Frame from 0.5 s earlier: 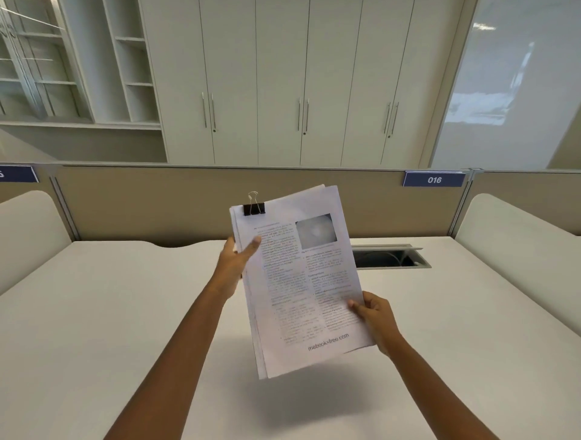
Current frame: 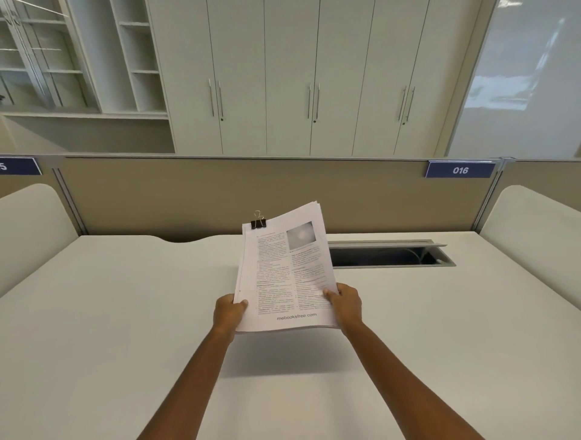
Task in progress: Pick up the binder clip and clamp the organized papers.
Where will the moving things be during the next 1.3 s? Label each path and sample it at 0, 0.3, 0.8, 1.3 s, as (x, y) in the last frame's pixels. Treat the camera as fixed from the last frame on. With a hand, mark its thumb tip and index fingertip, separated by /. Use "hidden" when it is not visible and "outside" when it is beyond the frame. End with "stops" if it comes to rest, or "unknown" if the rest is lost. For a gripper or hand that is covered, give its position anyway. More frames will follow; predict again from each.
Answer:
stack of printed papers with black binder clip: (285, 271) (261, 272) (250, 268) (249, 266)
left hand: (243, 302)/(245, 302) (220, 289)/(219, 288) (212, 282)/(209, 282) (219, 277)/(205, 266)
right hand: (326, 289)/(324, 290) (295, 285)/(297, 286) (277, 274)/(284, 273) (273, 275)/(285, 266)

